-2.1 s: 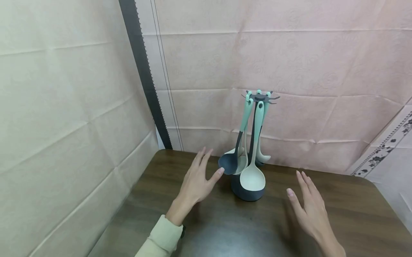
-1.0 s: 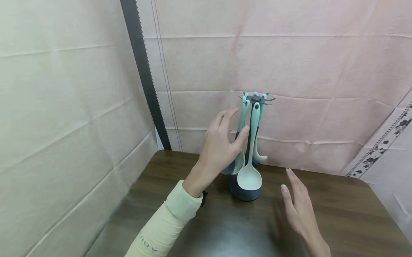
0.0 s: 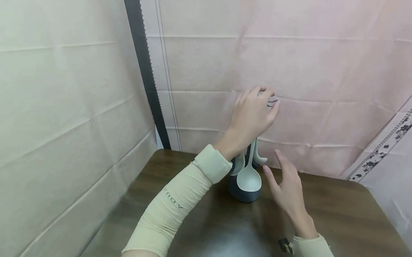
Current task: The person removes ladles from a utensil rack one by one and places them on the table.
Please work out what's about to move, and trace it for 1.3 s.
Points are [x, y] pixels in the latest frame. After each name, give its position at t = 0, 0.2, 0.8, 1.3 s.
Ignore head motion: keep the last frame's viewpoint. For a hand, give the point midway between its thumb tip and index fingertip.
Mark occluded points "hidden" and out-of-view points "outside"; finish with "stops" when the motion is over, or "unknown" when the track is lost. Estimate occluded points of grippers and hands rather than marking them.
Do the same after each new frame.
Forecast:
right hand: [269, 160] [269, 153] [269, 131] [270, 120]

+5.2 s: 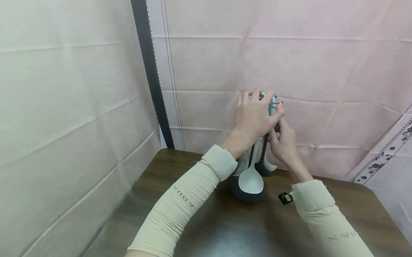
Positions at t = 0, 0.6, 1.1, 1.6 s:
dark gray ladle with mint handle: [266, 141] [273, 142] stops

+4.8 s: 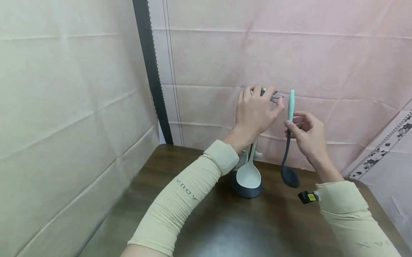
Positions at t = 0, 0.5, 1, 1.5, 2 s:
dark gray ladle with mint handle: [288, 140] [294, 148] [302, 159] [315, 168] [325, 180]
right hand: [286, 118] [292, 124] [300, 133] [313, 140] [326, 147]

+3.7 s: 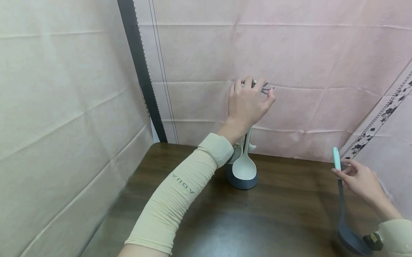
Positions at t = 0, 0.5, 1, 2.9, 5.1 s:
dark gray ladle with mint handle: [342, 202] [345, 207] [349, 213] [345, 224] [344, 225]
right hand: [334, 165] [334, 174] [337, 181] [330, 205] [327, 195]

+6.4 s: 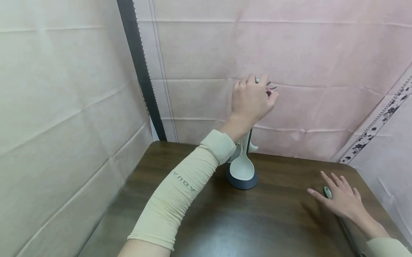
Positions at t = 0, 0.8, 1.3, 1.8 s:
right hand: [315, 179] [307, 170] stops

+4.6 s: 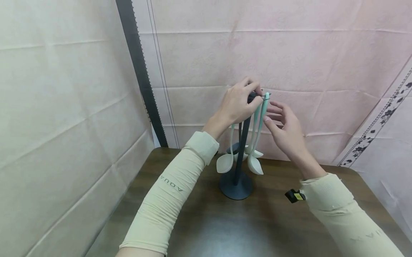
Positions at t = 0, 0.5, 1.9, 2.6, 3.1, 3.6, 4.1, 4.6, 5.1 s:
white ladle with mint handle: [259, 133] [258, 133] [259, 137] [268, 138] [279, 136] [284, 136] [285, 135] [280, 136] [278, 137]
right hand: [265, 109] [263, 98] [262, 101] [263, 101] [266, 100] stops

